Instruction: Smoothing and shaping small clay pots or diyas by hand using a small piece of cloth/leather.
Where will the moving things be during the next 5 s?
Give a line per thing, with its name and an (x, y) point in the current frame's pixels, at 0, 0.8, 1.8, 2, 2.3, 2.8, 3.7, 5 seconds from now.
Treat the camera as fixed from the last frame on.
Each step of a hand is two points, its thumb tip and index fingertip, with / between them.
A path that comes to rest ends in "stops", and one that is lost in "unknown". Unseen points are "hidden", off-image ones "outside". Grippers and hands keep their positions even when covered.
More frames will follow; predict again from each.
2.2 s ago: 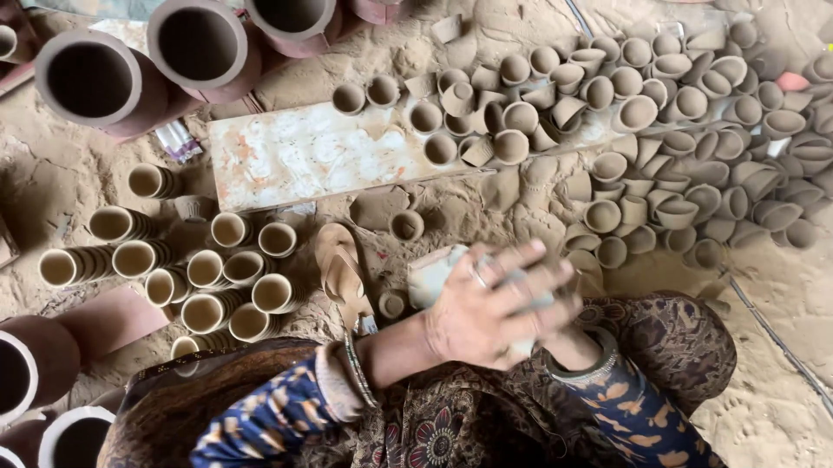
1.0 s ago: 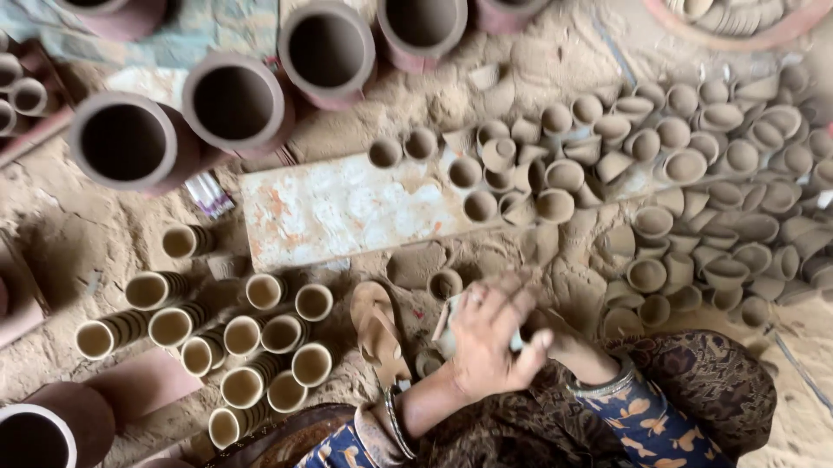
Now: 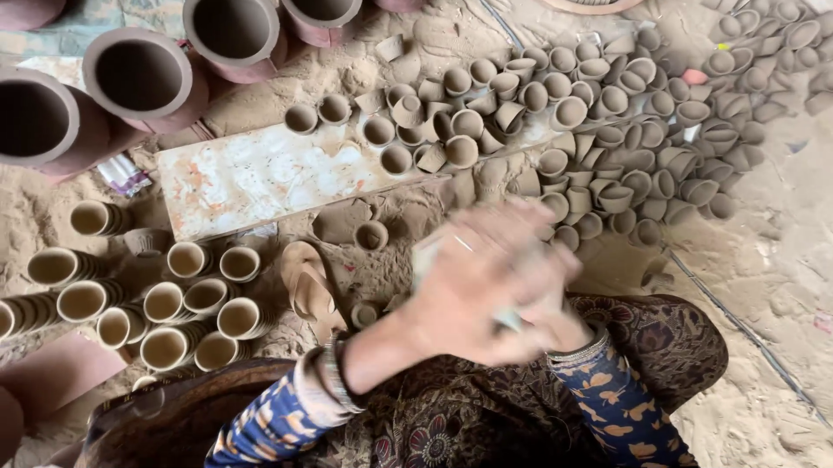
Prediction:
small clay cup: hidden hidden (469, 293) (509, 255) (522, 232) (502, 221) (504, 212) (494, 240)
blue-grey and brown smoothing cloth: (440, 263) (462, 272) (464, 254) (459, 261) (437, 231) (462, 238) (440, 214) (429, 234)
left hand: (558, 330)/(570, 253) (568, 329)/(581, 282) (468, 212)/(489, 216) (446, 201)/(467, 207) (382, 167)/(430, 173) (452, 201)/(461, 181) (481, 246)/(503, 211) (476, 268)/(496, 253)
right hand: (509, 275)/(529, 242) (485, 274)/(476, 255) (472, 274)/(470, 265) (513, 245)/(496, 237) (549, 209)/(494, 220) (533, 198)/(487, 204) (538, 195)/(502, 192) (513, 204)/(492, 221)

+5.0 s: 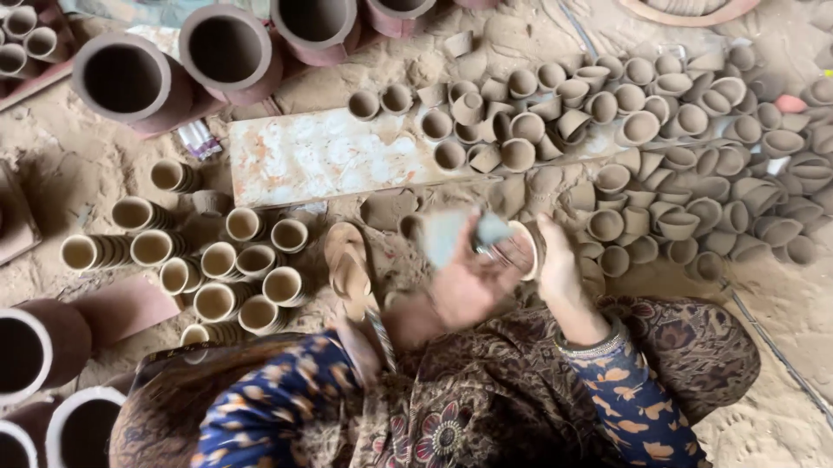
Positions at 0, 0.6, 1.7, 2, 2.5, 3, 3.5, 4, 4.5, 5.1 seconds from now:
small clay cup: (525, 250) (535, 234) hidden hidden hidden hidden (571, 239) (559, 233) (587, 265) (558, 261)
blue-grey and brown smoothing cloth: (458, 235) (516, 246) (471, 243) (459, 242) (474, 246) (490, 251) (557, 282) (450, 187) (490, 240) (542, 277)
left hand: (502, 276)/(525, 264) (532, 258)/(541, 245) unknown
right hand: (550, 214)/(526, 230) (549, 218)/(537, 208) unknown

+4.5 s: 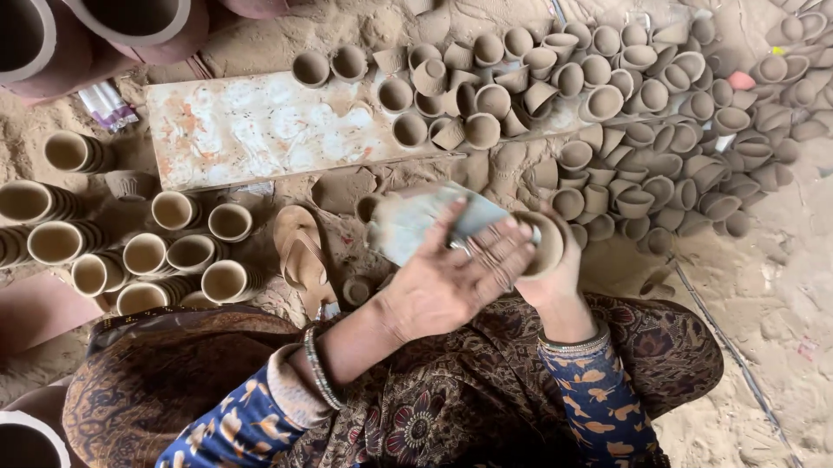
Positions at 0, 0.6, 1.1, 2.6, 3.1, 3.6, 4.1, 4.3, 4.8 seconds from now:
small clay cup: (539, 243) (510, 241) (504, 237) (476, 207) (527, 219) (522, 203) (532, 216) (542, 216) (529, 225)
blue-grey and brown smoothing cloth: (436, 221) (491, 260) (432, 226) (422, 186) (403, 178) (421, 173) (428, 213) (426, 181) (426, 222)
left hand: (490, 278)/(524, 241) (510, 284)/(525, 259) (472, 265)/(505, 251) (391, 170)/(403, 173) (370, 166)/(391, 157) (401, 181)/(418, 163) (405, 181)/(417, 171) (430, 203)/(430, 162) (487, 278)/(511, 233)
right hand: (555, 210)/(518, 214) (551, 215)/(514, 206) (520, 202)/(498, 211) (467, 206)/(478, 190) (564, 173)/(505, 194) (571, 172)/(505, 176) (565, 173)/(508, 189) (575, 174)/(508, 195) (552, 188)/(514, 190)

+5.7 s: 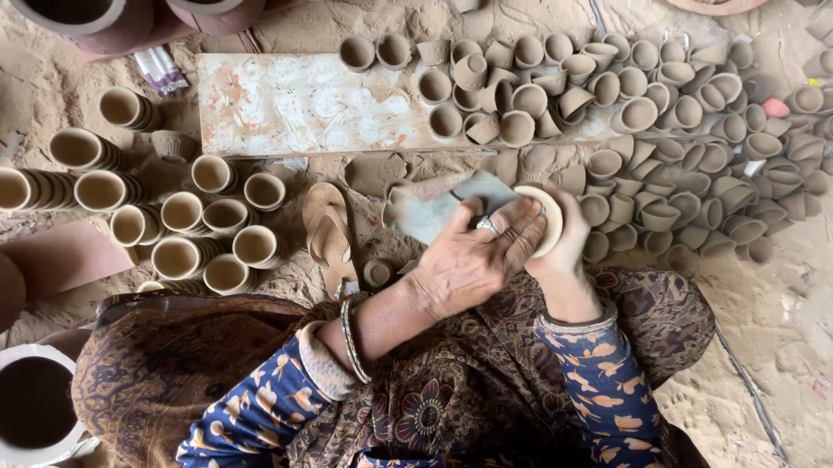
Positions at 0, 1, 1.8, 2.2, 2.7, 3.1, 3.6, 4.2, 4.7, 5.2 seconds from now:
small clay cup: (540, 220) (537, 215) (570, 209) (566, 199) (544, 184) (514, 189) (536, 191) (534, 209) (529, 201) (560, 199)
blue-grey and brown smoothing cloth: (449, 205) (451, 213) (438, 156) (464, 170) (465, 174) (463, 183) (456, 186) (447, 243) (502, 236) (445, 183)
left hand: (509, 259)/(542, 218) (518, 257)/(543, 217) (445, 213)/(503, 147) (443, 208)/(493, 138) (449, 209)/(465, 147) (460, 209)/(476, 192) (461, 204)/(470, 163) (500, 258)/(531, 217) (507, 263)/(531, 236) (450, 193)/(461, 195)
right hand: (564, 192)/(537, 187) (543, 193)/(537, 178) (609, 176)/(536, 187) (615, 180)/(536, 180) (584, 154)/(539, 148) (568, 166)/(520, 159) (573, 166)/(536, 157) (562, 183)/(531, 176) (556, 172)/(525, 169) (603, 171)/(567, 165)

